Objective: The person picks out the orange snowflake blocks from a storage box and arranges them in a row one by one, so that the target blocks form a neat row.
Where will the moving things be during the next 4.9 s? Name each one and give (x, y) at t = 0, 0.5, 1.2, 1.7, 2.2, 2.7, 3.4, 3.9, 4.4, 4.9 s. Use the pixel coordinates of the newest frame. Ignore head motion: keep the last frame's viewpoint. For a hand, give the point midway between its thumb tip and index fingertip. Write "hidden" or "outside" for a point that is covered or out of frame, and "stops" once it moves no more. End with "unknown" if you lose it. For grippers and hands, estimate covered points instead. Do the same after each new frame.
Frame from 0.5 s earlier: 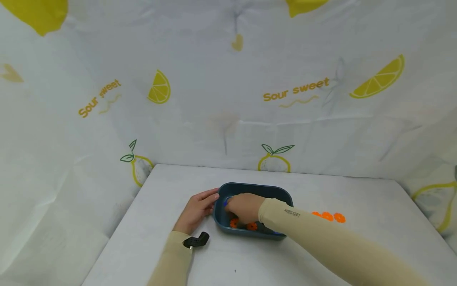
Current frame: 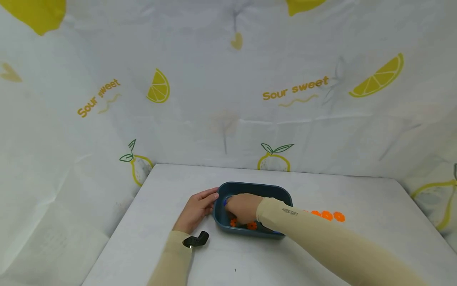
orange snowflake block: (233, 222) (233, 222) (237, 208) (275, 196) (311, 203) (342, 211) (355, 214) stops
right hand: (239, 224) (240, 222) (241, 212) (280, 201) (317, 206) (348, 214) (361, 217) stops

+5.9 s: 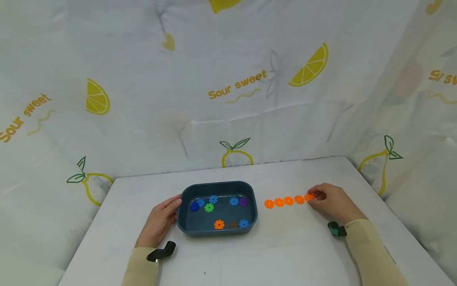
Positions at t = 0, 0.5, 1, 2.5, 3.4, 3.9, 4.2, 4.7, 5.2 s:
orange snowflake block: (219, 225) (219, 225) (219, 225) (217, 223) (214, 218) (214, 217) (214, 214) (219, 197) (245, 190)
right hand: (314, 201) (313, 199) (297, 192) (221, 223) (218, 221) (217, 221) (216, 219) (222, 202) (249, 193)

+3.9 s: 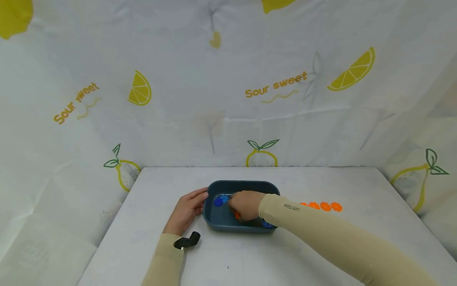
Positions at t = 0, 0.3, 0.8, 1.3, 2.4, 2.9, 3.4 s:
orange snowflake block: (238, 214) (237, 212) (245, 196) (271, 191) (334, 196) (350, 203) (350, 206)
right hand: (242, 219) (241, 217) (249, 201) (277, 194) (338, 199) (353, 205) (355, 210)

